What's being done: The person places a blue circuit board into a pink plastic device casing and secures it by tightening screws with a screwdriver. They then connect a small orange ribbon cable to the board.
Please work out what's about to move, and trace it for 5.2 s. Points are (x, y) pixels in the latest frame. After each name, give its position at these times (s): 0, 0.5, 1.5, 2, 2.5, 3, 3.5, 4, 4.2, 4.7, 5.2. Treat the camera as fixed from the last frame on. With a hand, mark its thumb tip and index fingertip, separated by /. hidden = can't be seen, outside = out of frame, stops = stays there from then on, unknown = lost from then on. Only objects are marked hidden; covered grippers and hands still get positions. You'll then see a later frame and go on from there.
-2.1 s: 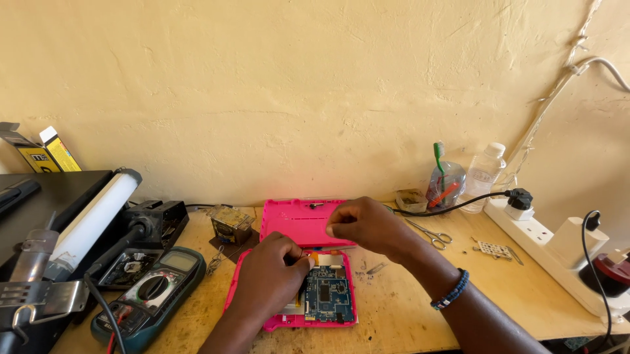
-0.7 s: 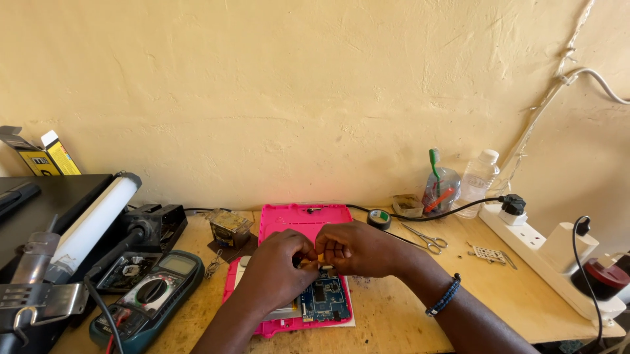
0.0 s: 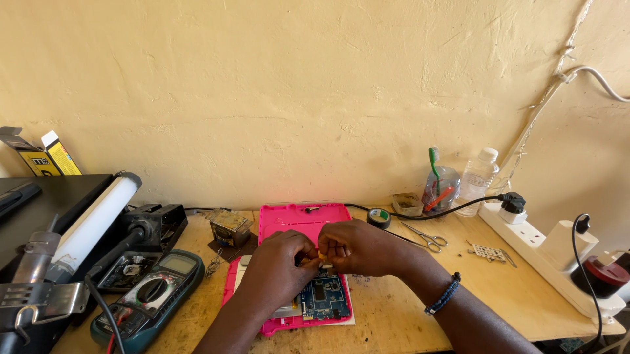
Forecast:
right hand: (330, 264)/(325, 256) (339, 260)/(336, 258) (332, 258)/(331, 260) (330, 257)/(330, 259) (336, 260)/(338, 259) (334, 258)/(335, 258) (332, 259)/(336, 259) (333, 234)/(329, 235) (329, 236)/(327, 243) (330, 254)/(324, 249) (327, 253)/(324, 251)

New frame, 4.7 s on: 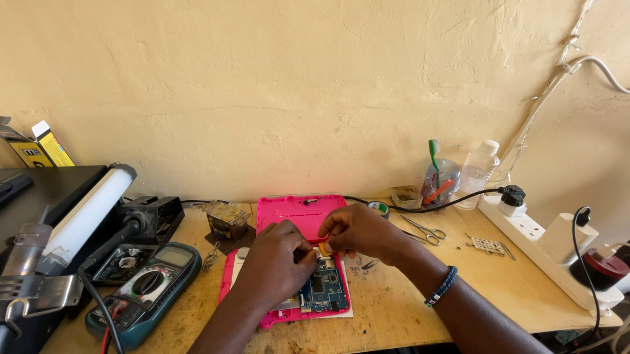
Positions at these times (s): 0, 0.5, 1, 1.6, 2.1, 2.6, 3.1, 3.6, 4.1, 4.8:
left hand: (319, 254)/(309, 254) (319, 254)/(309, 255) (319, 255)/(309, 255) (318, 255)/(309, 254) (318, 255)/(308, 254) (318, 254)/(312, 252) (318, 254)/(310, 252) (312, 250)/(314, 248) (311, 248)/(316, 243) (310, 248)/(320, 235)
right hand: (327, 247)/(322, 242) (325, 246)/(321, 245) (325, 246)/(323, 244) (325, 248)/(323, 245) (325, 251)/(323, 247) (336, 237)/(313, 242) (331, 242)/(315, 246) (340, 238)/(326, 243) (336, 240)/(329, 246) (335, 252)/(335, 253)

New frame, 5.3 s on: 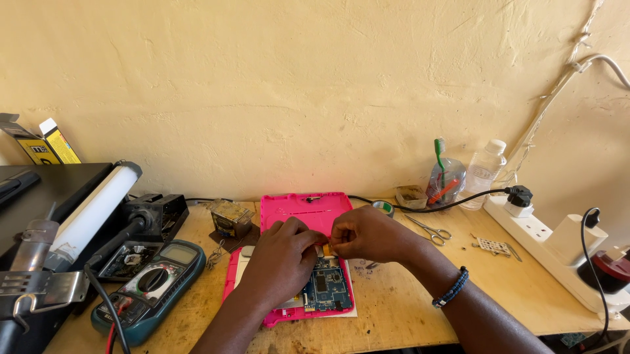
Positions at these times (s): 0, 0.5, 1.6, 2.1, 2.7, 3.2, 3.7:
left hand: (315, 248)/(323, 239) (316, 246)/(323, 240) (317, 248)/(319, 245) (319, 260)/(317, 259) (324, 256)/(318, 252) stops
right hand: (337, 249)/(342, 251) (337, 252)/(339, 253) (334, 249)/(325, 249) (333, 248)/(329, 252) (342, 251)/(340, 256) (343, 254)/(337, 258) (342, 258)/(344, 258)

